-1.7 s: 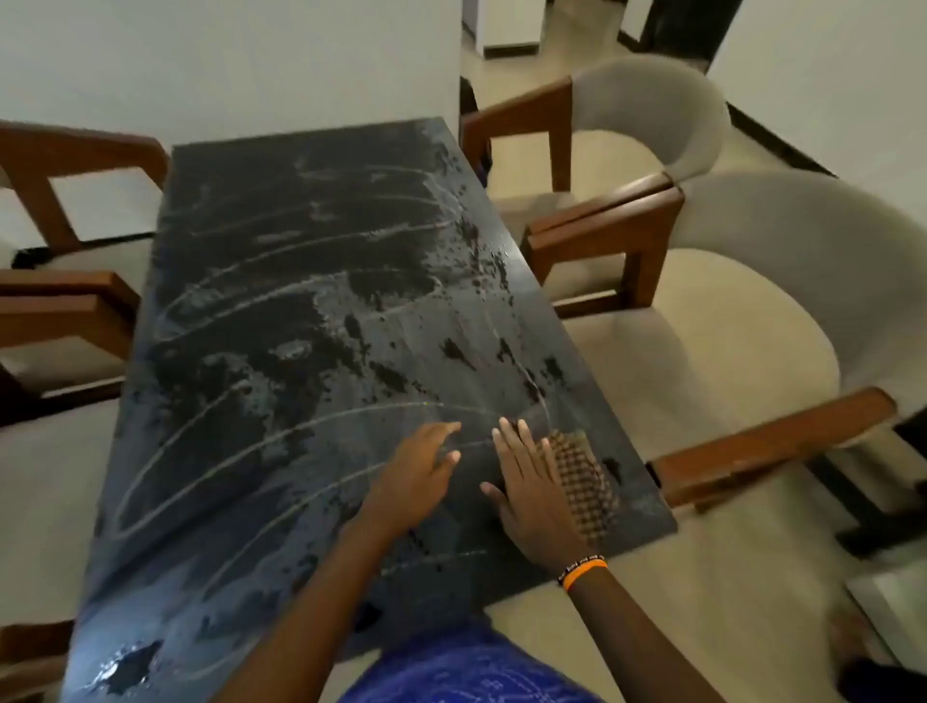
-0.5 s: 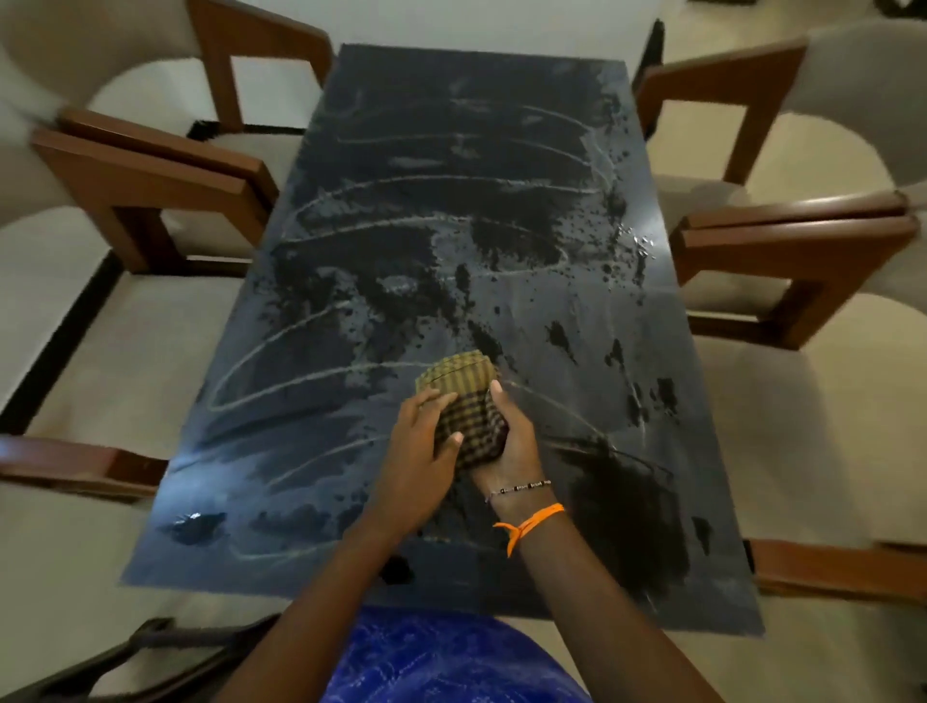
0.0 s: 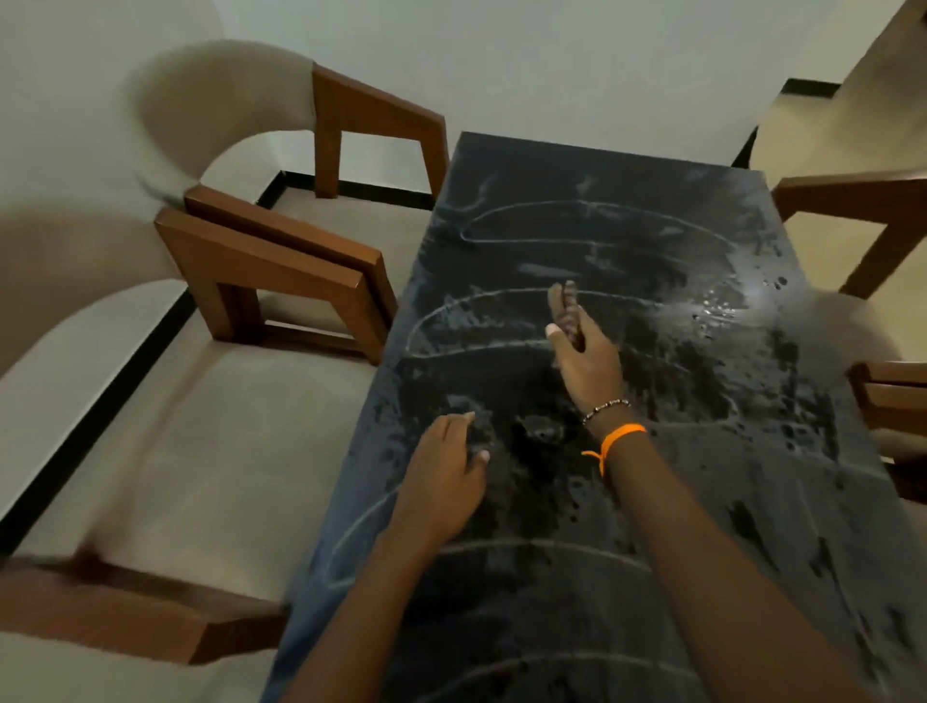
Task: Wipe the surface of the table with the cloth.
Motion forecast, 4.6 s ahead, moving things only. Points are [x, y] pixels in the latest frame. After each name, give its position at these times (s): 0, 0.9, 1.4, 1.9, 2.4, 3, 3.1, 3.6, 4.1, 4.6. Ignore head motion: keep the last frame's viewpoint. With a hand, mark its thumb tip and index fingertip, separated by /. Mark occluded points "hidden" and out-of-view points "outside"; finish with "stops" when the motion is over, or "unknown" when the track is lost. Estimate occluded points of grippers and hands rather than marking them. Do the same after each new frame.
brown checkered cloth: [571, 313] [539, 315] [493, 295] [582, 310] [432, 316] [698, 372] [716, 381] [588, 326] [821, 371] [687, 362]
left hand: [486, 444]/[475, 405] [444, 389]/[419, 340] [450, 393]/[421, 342] [450, 392]/[419, 343] [418, 402]/[380, 362] [532, 412]/[505, 364] [535, 413]/[507, 366] [575, 414]/[553, 368] [654, 450]/[619, 387] [651, 455]/[621, 391]
right hand: [553, 328]/[559, 314] [505, 323]/[511, 290] [455, 292]/[467, 262] [550, 310]/[561, 280] [396, 331]/[400, 295] [663, 371]/[678, 340] [676, 372]/[698, 343] [558, 341]/[556, 306] [781, 354]/[805, 329] [652, 380]/[652, 342]

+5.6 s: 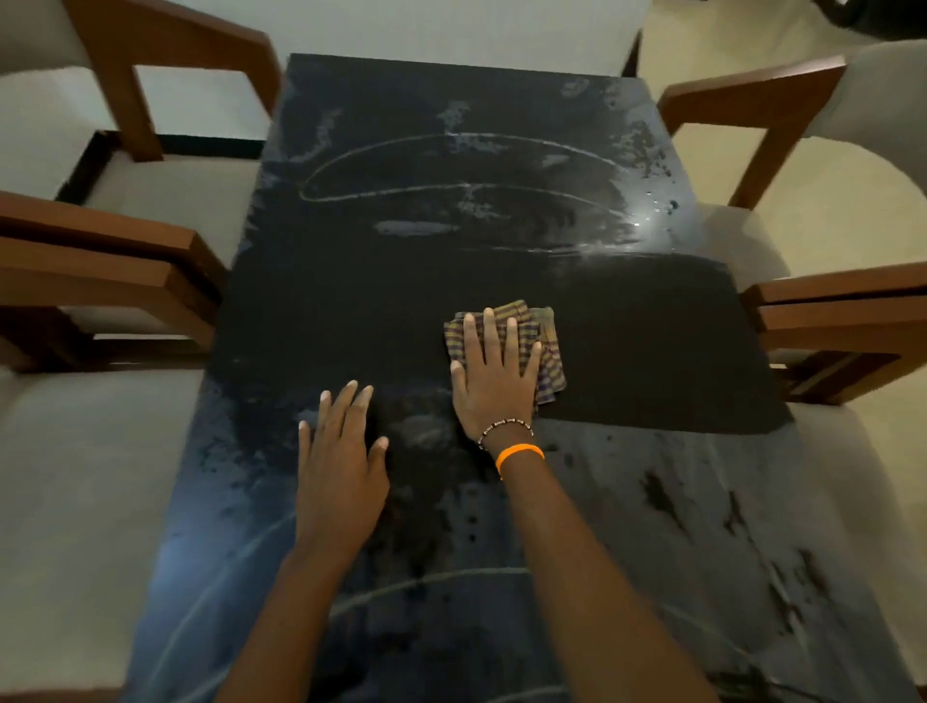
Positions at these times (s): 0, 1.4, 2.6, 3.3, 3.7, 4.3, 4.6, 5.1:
brown checkered cloth: [505, 352] [452, 398] [643, 456] [636, 433] [783, 435] [786, 510] [619, 503] [246, 530]
left hand: [380, 434]/[365, 382] [166, 548]/[166, 481] [360, 593]/[352, 521] [556, 583]/[541, 509] [649, 578]/[624, 491] [653, 590]/[622, 494] [511, 600]/[494, 522] [141, 699]/[118, 616]
right hand: [455, 364]/[469, 316] [407, 419]/[421, 367] [589, 460]/[621, 415] [597, 476]/[591, 414] [742, 442]/[742, 394] [732, 505]/[748, 450] [565, 516]/[580, 451] [191, 593]/[180, 516]

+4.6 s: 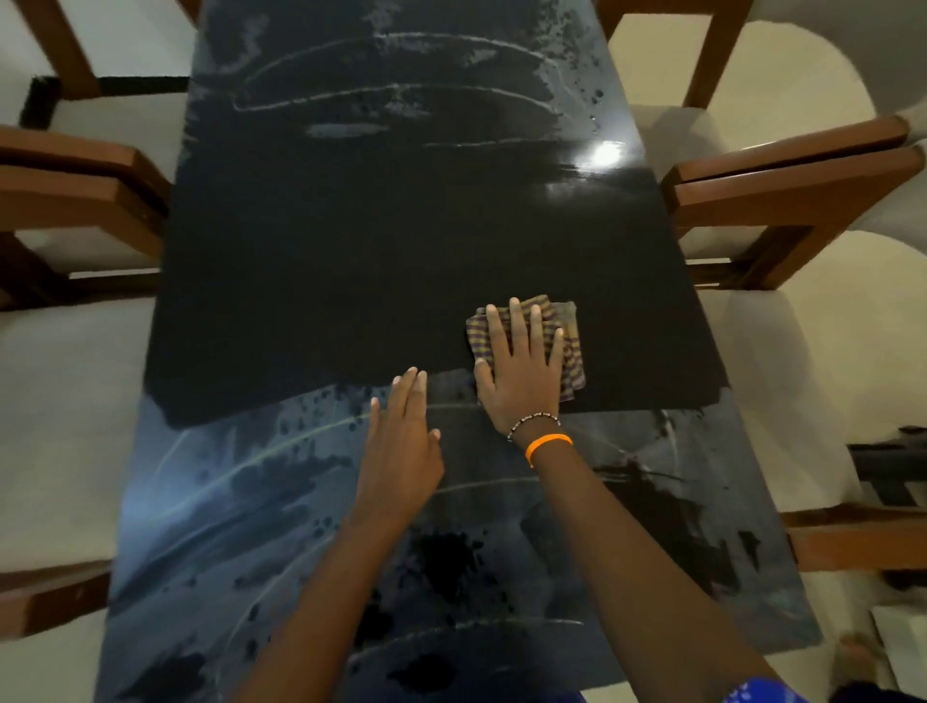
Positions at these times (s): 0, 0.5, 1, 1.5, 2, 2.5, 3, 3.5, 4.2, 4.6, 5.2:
brown checkered cloth: [526, 348] [208, 387] [189, 365] [276, 436] [314, 448] [264, 484] [307, 483] [330, 503] [547, 452] [568, 426] [713, 395]
left hand: [431, 420]/[413, 362] [139, 507]/[109, 449] [100, 543]/[132, 518] [119, 543]/[127, 525] [113, 548]/[127, 527] [115, 589]/[129, 558] [117, 591]/[123, 564] [201, 600]/[182, 558] [397, 577]/[405, 529] [478, 547]/[495, 516] [590, 535]/[598, 503]
right hand: [481, 362]/[494, 310] [169, 437]/[151, 380] [155, 404]/[136, 349] [239, 474]/[234, 409] [264, 468]/[279, 404] [229, 537]/[218, 467] [251, 504]/[271, 440] [291, 560]/[285, 493] [493, 456]/[519, 403] [530, 460]/[527, 403] [679, 400]/[695, 354]

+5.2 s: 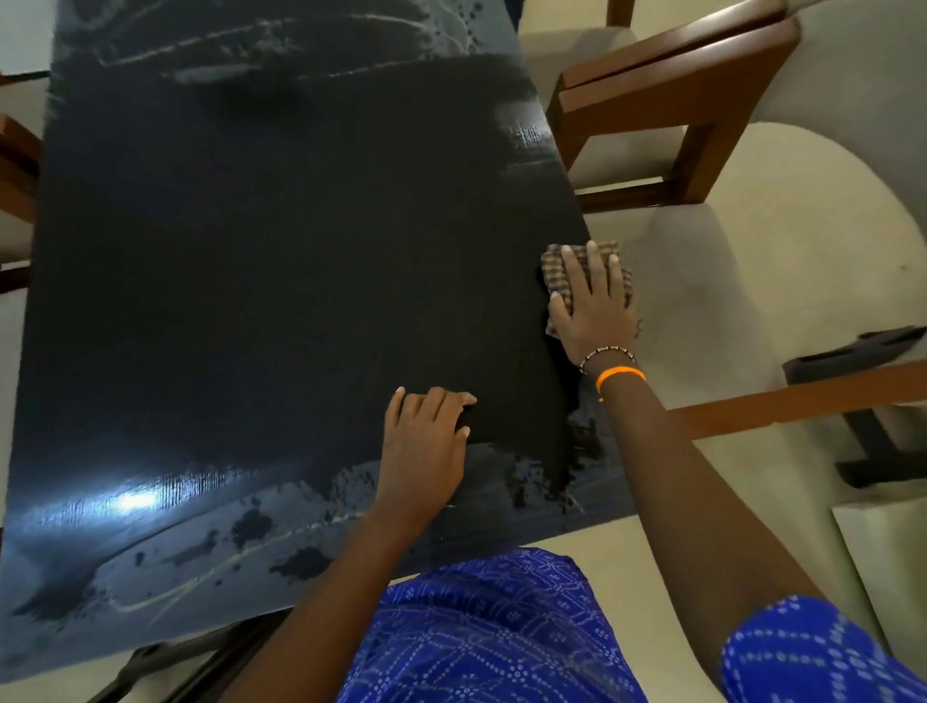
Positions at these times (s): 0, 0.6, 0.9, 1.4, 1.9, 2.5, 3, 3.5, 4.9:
brown checkered cloth: [588, 290] [616, 397] [598, 320] [649, 483] [517, 355] [523, 483] [440, 416] [374, 473] [196, 537]
left hand: [461, 428]/[469, 399] [477, 441]/[476, 408] [479, 442]/[478, 409] [475, 443]/[478, 410] [404, 468]/[414, 430] [308, 531]/[314, 489] [246, 568]/[252, 528] [247, 552]/[251, 511] [65, 652]/[33, 614]
right hand: [556, 299]/[569, 253] [579, 413]/[592, 363] [558, 331]/[579, 282] [601, 479]/[627, 436] [466, 362]/[478, 316] [468, 483]/[489, 424] [390, 426]/[405, 369] [323, 492]/[328, 432] [178, 606]/[131, 551]

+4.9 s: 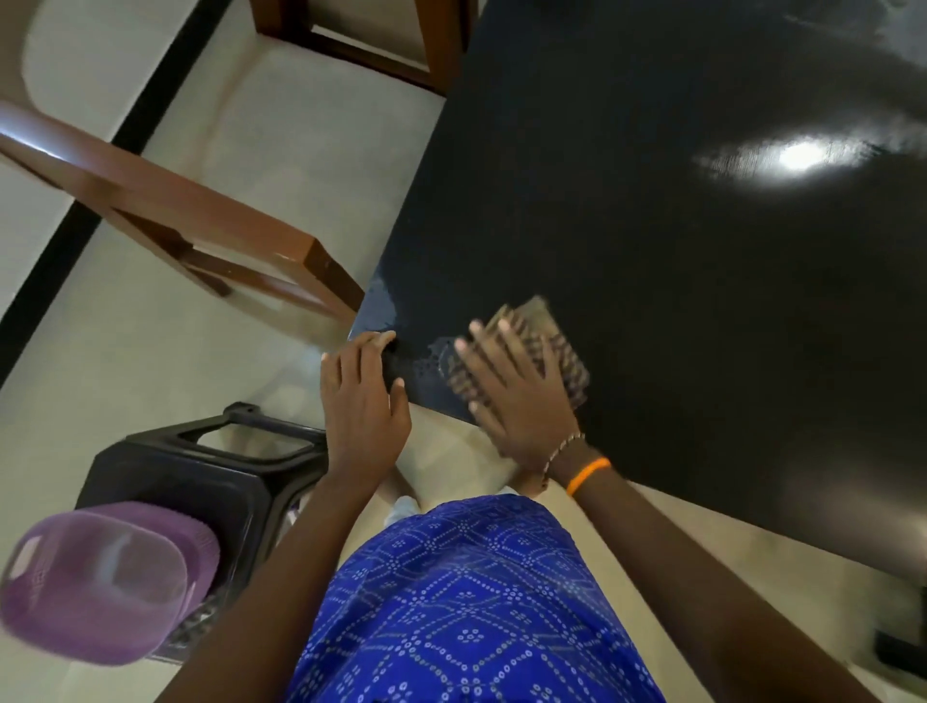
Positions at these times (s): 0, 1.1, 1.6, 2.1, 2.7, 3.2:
brown checkered cloth: [517, 359] [410, 343] [434, 219] [373, 348] [504, 397] [679, 461]
left hand: [397, 384]/[388, 341] [340, 377]/[343, 354] [341, 381]/[344, 359] [340, 402]/[366, 397] [438, 463]/[460, 434] [614, 507]/[609, 492]
right hand: [474, 402]/[463, 339] [378, 402]/[345, 354] [387, 233]/[378, 196] [324, 391]/[314, 342] [498, 432]/[453, 383] [659, 491]/[636, 445]

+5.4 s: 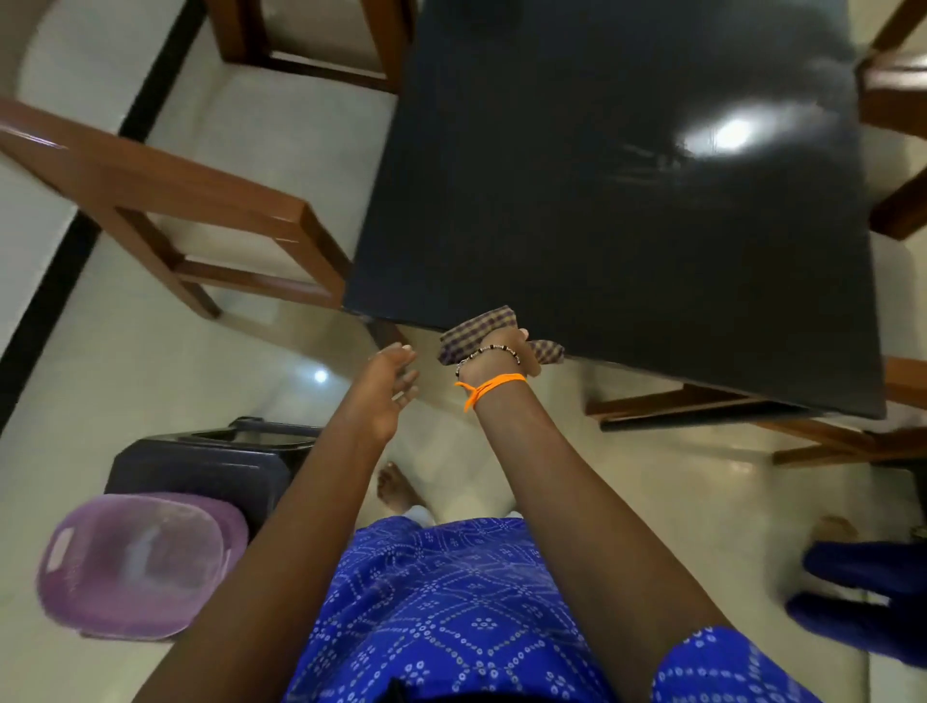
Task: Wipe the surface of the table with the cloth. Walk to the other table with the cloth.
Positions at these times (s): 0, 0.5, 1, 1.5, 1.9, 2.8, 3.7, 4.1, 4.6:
brown checkered cloth: hidden hidden [214, 331] [176, 333] [135, 274] outside outside outside outside
left hand: [408, 351]/[408, 344] [292, 360]/[306, 350] [182, 385]/[187, 357] [124, 318]/[143, 317] [105, 240]/[116, 248] outside outside outside outside

